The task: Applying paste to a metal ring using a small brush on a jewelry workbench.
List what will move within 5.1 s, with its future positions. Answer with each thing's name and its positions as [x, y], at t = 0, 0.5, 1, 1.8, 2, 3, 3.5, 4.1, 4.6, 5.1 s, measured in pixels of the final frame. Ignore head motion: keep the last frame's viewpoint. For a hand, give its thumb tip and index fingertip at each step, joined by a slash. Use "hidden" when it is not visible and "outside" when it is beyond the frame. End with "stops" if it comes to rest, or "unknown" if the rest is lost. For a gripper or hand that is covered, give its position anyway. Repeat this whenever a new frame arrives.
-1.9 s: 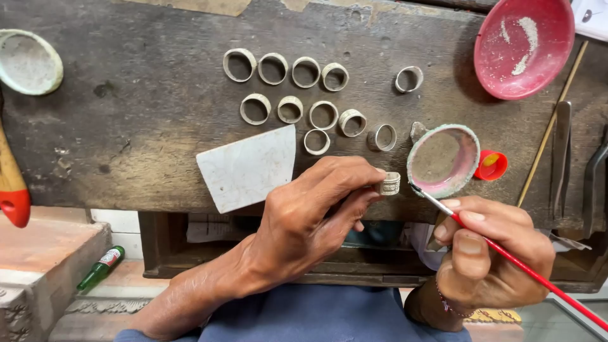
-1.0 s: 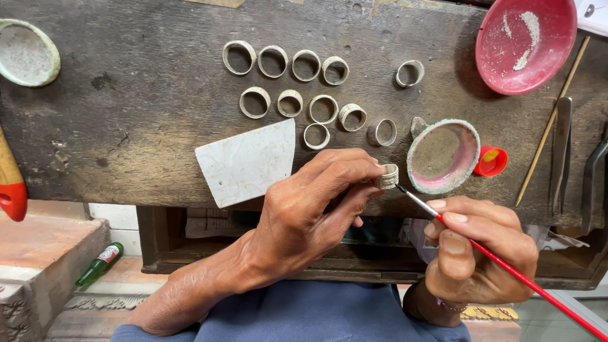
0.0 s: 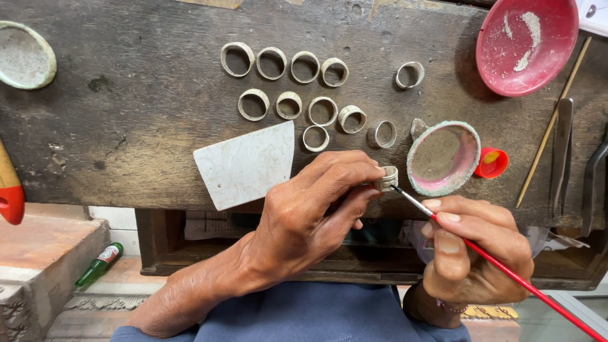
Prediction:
small red-handled brush: [500, 265] [499, 265] [501, 265] [506, 262] [529, 239] [521, 232] [514, 251] [507, 256] stops
right hand: [451, 219]/[454, 223] [452, 222]/[454, 225] [456, 227]/[459, 225] [466, 226]/[469, 226] [493, 208]/[498, 204] [479, 193]/[477, 187] [477, 222]/[481, 218] [465, 224]/[469, 221] stops

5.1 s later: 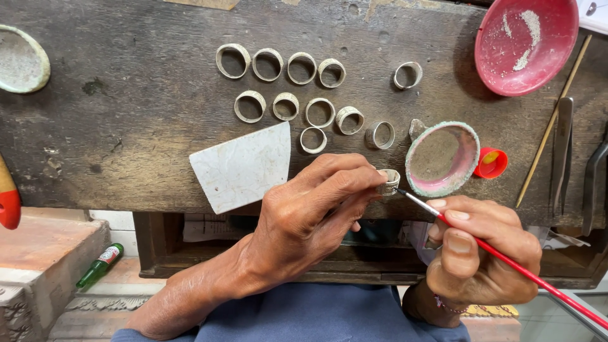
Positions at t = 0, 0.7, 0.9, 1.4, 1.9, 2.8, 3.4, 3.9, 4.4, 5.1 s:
small red-handled brush: [504, 259] [505, 260] [505, 260] [505, 261] [503, 257] [528, 237] [514, 241] [519, 242] [494, 264] [493, 262]
right hand: [459, 225]/[463, 221] [462, 226]/[465, 223] [461, 228]/[464, 223] [461, 228]/[466, 223] [463, 225]/[461, 221] [493, 203]/[494, 198] [466, 193]/[468, 192] [480, 211]/[484, 206] [454, 224]/[458, 227] [449, 222]/[453, 224]

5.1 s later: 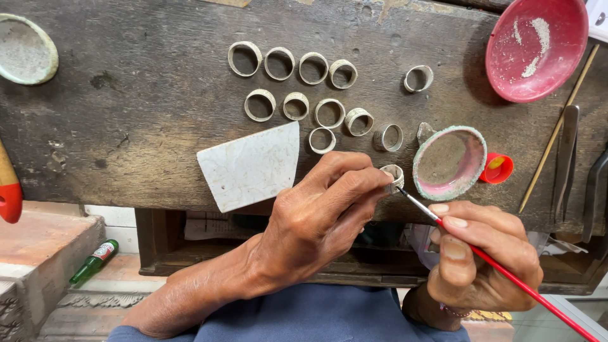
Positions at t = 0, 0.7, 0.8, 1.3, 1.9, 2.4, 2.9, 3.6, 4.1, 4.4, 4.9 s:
small red-handled brush: [499, 267] [496, 266] [496, 266] [493, 268] [514, 261] [529, 242] [519, 239] [517, 248] [509, 266] [507, 263] [504, 265]
right hand: [455, 226]/[459, 228] [456, 226]/[457, 228] [456, 225]/[457, 228] [454, 228]/[455, 231] [479, 231]/[484, 228] [484, 205]/[486, 199] [471, 198]/[475, 192] [486, 224]/[489, 219] [465, 230]/[469, 231] [463, 228]/[466, 226] [459, 230]/[460, 228]

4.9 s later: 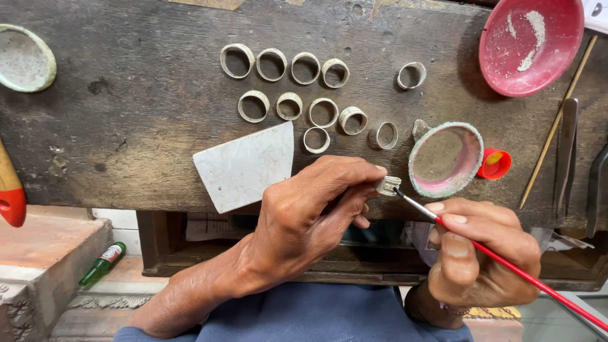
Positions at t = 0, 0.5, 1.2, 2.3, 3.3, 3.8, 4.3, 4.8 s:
small red-handled brush: [502, 261] [503, 261] [499, 260] [504, 258] [524, 237] [517, 245] [503, 268] [504, 266]
right hand: [456, 226]/[458, 224] [460, 231]/[466, 227] [457, 230]/[461, 225] [465, 228]/[469, 225] [475, 191]/[478, 186] [481, 219]/[485, 214] [463, 234]/[464, 231] [463, 229]/[462, 227]

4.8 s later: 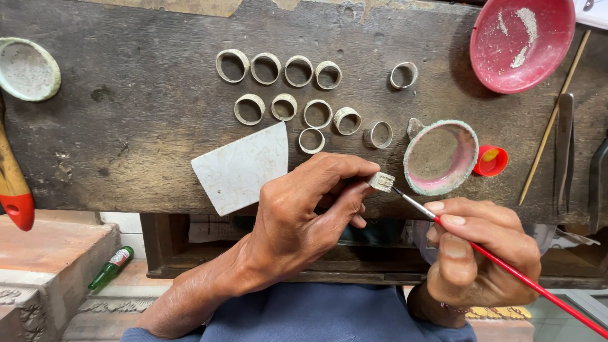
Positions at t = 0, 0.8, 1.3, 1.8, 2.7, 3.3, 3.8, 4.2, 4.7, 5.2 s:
small red-handled brush: [499, 263] [498, 262] [498, 261] [501, 265] [497, 267] [497, 267] [496, 266] [526, 240] [522, 233] [516, 232]
right hand: [457, 227]/[457, 225] [455, 222]/[455, 224] [456, 225]/[458, 226] [457, 230]/[459, 229] [449, 230]/[452, 227] [453, 231]/[455, 229] [449, 228]/[446, 228] [488, 212]/[493, 205] [474, 192]/[476, 186] [467, 190]/[472, 184]

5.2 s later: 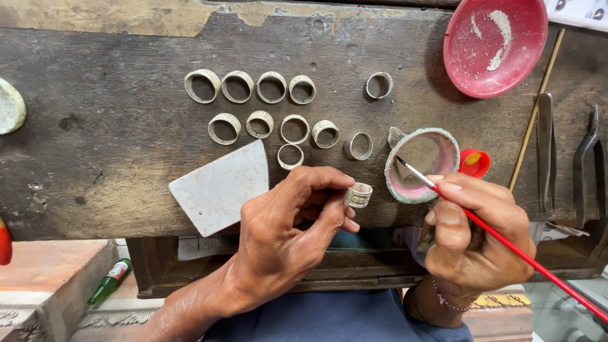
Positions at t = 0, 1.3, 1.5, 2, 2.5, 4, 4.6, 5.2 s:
small red-handled brush: [500, 238] [475, 279] [475, 276] [476, 277] [486, 275] [519, 238] [510, 237] [501, 255]
left hand: [345, 198]/[347, 183] [342, 200]/[346, 187] [340, 199]/[347, 187] [342, 199]/[346, 187] [347, 204]/[352, 196] [345, 205]/[350, 203] stops
right hand: [450, 197]/[455, 191] [427, 242]/[433, 240] [425, 237]/[429, 236] [429, 238]/[432, 238] [445, 245]/[448, 239] [476, 205]/[476, 199] [454, 195]/[457, 187] [469, 232]/[473, 226]

